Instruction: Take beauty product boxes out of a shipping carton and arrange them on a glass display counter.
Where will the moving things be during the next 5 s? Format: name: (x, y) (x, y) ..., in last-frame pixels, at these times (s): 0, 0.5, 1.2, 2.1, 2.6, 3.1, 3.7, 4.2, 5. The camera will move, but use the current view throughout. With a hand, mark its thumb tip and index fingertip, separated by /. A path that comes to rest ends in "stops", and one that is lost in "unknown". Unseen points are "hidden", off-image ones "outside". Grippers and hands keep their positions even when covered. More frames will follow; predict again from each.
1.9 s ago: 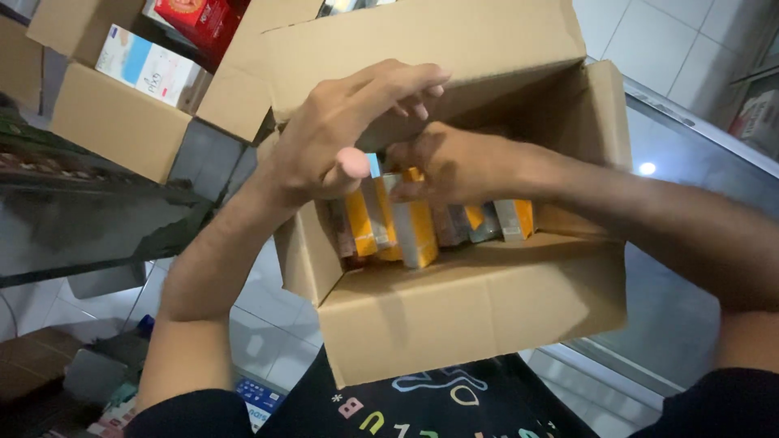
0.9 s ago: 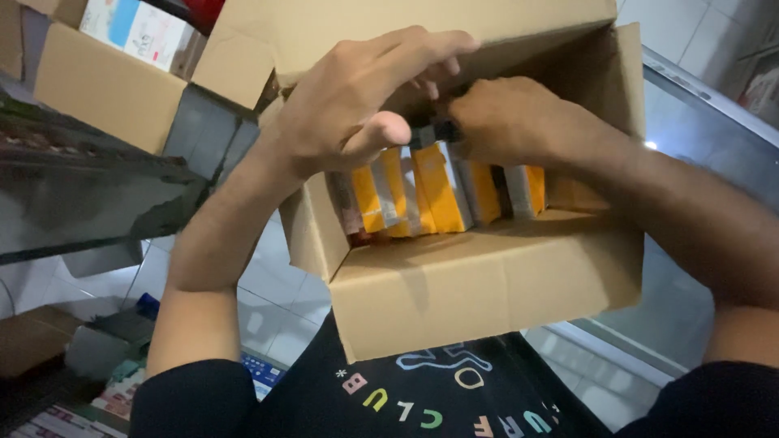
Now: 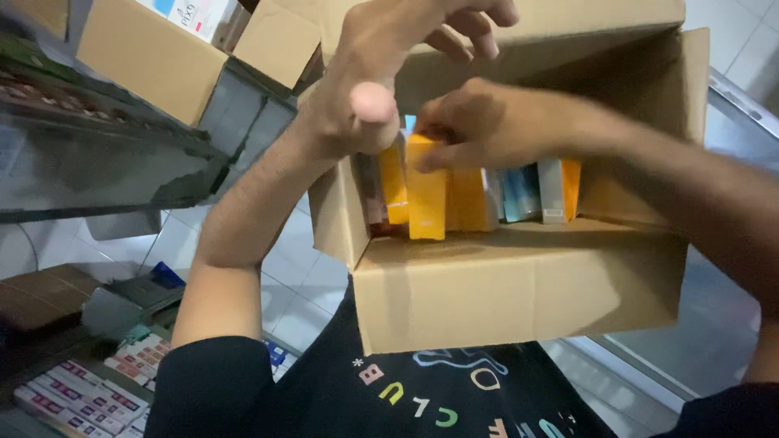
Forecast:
orange and silver product box: (469, 198) (469, 198) (469, 198) (413, 166) (423, 170) stops
orange and silver product box: (426, 189) (416, 174) (383, 172) (383, 172) (383, 172) (383, 172) (383, 172) hidden hidden
orange and silver product box: (559, 191) (559, 191) (559, 191) (559, 191) (559, 191) (542, 166) (420, 191) (388, 186) (388, 186)
left hand: (362, 134)/(492, 30) (331, 122)/(470, 9) (354, 97)/(483, 12) (362, 96)/(487, 25) (387, 103)/(495, 25) (404, 103)/(503, 26) (353, 84)/(480, 13) unknown
right hand: (418, 163)/(425, 159) (378, 163)/(381, 132) (450, 124)/(474, 110) (414, 138)/(403, 128) (505, 128)/(509, 109) (555, 155)/(518, 124) (408, 143)/(405, 132) (465, 119)/(477, 105) (544, 150)/(554, 137)

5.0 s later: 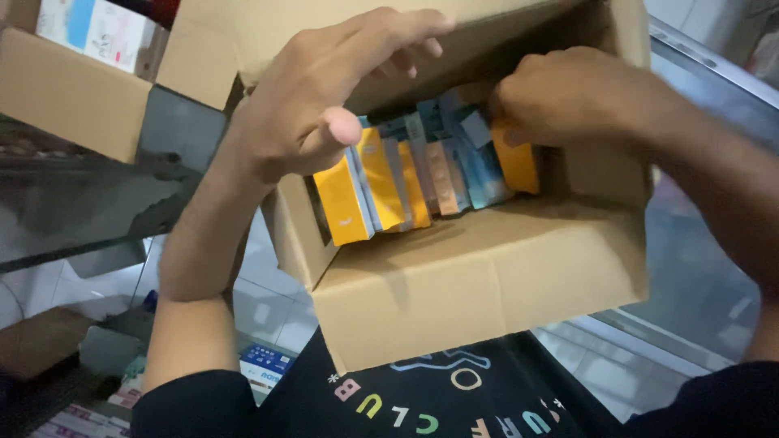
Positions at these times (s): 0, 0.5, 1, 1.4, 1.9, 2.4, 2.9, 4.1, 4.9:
orange and silver product box: (516, 158) (387, 200) (401, 186) (429, 180) (429, 180) (429, 180) (429, 180) (429, 180) hidden
light blue and peach Wardah box: (446, 178) (446, 178) (446, 178) (446, 178) (462, 178) (616, 166) hidden outside outside
left hand: (339, 147)/(438, 37) (318, 146)/(412, 46) (310, 145)/(396, 60) (354, 162)/(425, 55) (361, 162)/(433, 61) (348, 167)/(432, 56) (442, 273)/(502, 119) (590, 412)/(637, 352) (633, 409)/(695, 379)
right hand: (508, 135)/(518, 119) (385, 152)/(395, 150) (410, 152)/(408, 140) (443, 144)/(433, 138) (466, 149)/(448, 139) (637, 54)/(624, 66) (590, 198)/(552, 211) (743, 398)/(680, 329) (648, 408)/(685, 400)

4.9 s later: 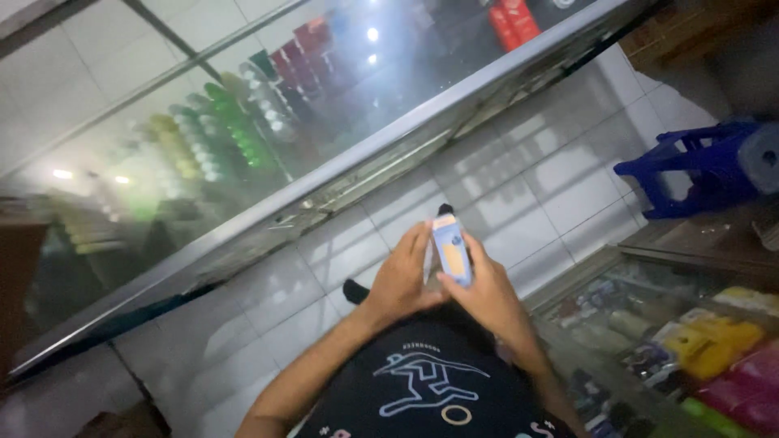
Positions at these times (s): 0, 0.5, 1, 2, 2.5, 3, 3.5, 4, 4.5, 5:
light blue and peach Wardah box: (452, 252) (487, 128) (477, 65) (468, 10) (464, 14) (463, 16) (464, 17) (460, 20) (460, 21) (470, 14)
left hand: (447, 288)/(430, 224) (493, 156)/(465, 114) (484, 97)/(457, 54) (463, 56)/(454, 24) (465, 49)/(465, 22) (471, 48)/(467, 24) (475, 42)/(469, 18) (470, 48)/(464, 26) (466, 54)/(462, 30) (468, 57)/(458, 40)
right hand: (438, 281)/(464, 234) (484, 149)/(494, 127) (479, 99)/(479, 82) (469, 64)/(469, 35) (466, 61)/(465, 34) (466, 66)/(466, 34) (466, 64)/(465, 36) (467, 67)/(464, 38) (467, 67)/(465, 37) (469, 96)/(469, 72)

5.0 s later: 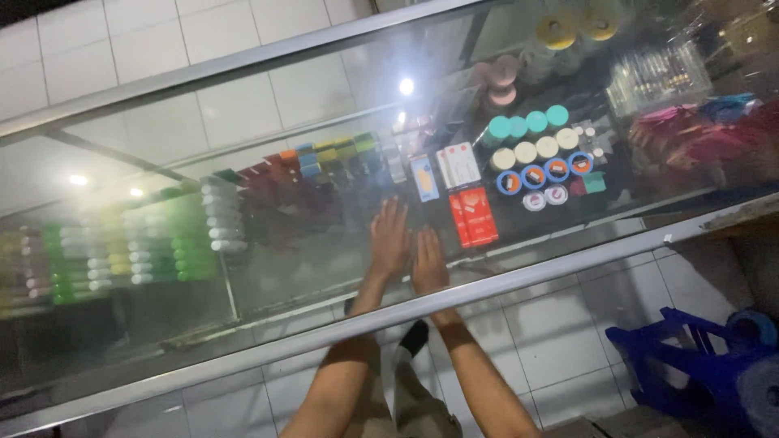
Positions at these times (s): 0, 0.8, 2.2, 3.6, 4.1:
left hand: (410, 228)/(406, 207) (396, 345)/(398, 329) outside outside outside
right hand: (415, 254)/(420, 232) (406, 354)/(402, 332) outside outside outside

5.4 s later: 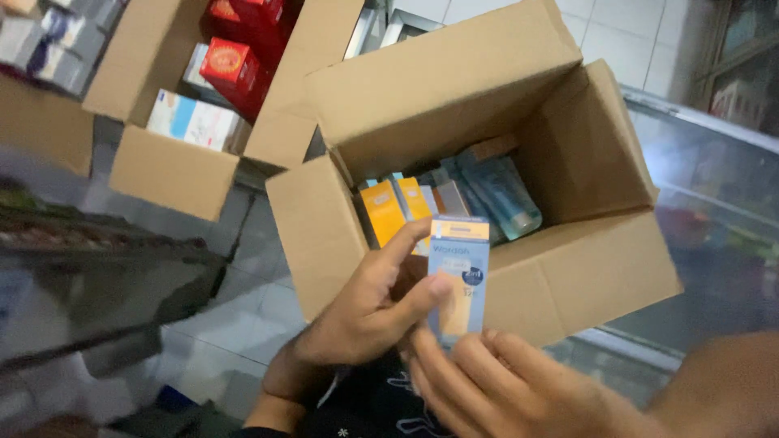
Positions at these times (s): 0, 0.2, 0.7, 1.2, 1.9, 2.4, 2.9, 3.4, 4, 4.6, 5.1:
light blue and peach Wardah box: hidden hidden hidden hidden outside outside outside outside (776, 303) (778, 306) outside
light blue and peach Wardah box: (458, 280) (470, 313) outside outside outside outside outside outside outside outside outside
left hand: (442, 279)/(460, 228) (438, 329)/(448, 269) outside/(655, 402) outside/(687, 390) (750, 333)/(737, 288) outside/(761, 291) (770, 314)/(754, 315) outside/(774, 315) outside/(770, 312) outside outside/(776, 313)
right hand: (439, 376)/(424, 351) outside/(450, 399) outside/(627, 437) outside/(683, 435) outside outside outside (771, 341)/(778, 315) (726, 339)/(745, 313) (722, 339)/(746, 314) (739, 340)/(767, 317)

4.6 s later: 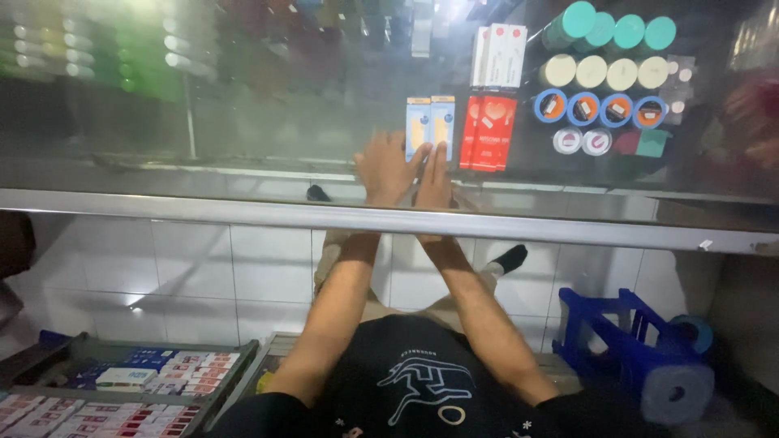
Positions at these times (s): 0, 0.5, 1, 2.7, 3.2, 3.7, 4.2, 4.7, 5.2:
left hand: (429, 140)/(405, 149) (431, 140)/(406, 145) (431, 136)/(407, 134) (434, 141)/(410, 139) (434, 140)/(406, 132) (387, 145)/(368, 145) (286, 296)/(297, 282) (80, 321)/(50, 333) outside
right hand: (427, 184)/(432, 148) (427, 182)/(433, 147) (426, 179)/(432, 143) (423, 175)/(437, 147) (457, 176)/(442, 142) (415, 206)/(418, 171) (321, 259)/(326, 260) (69, 342)/(73, 324) outside

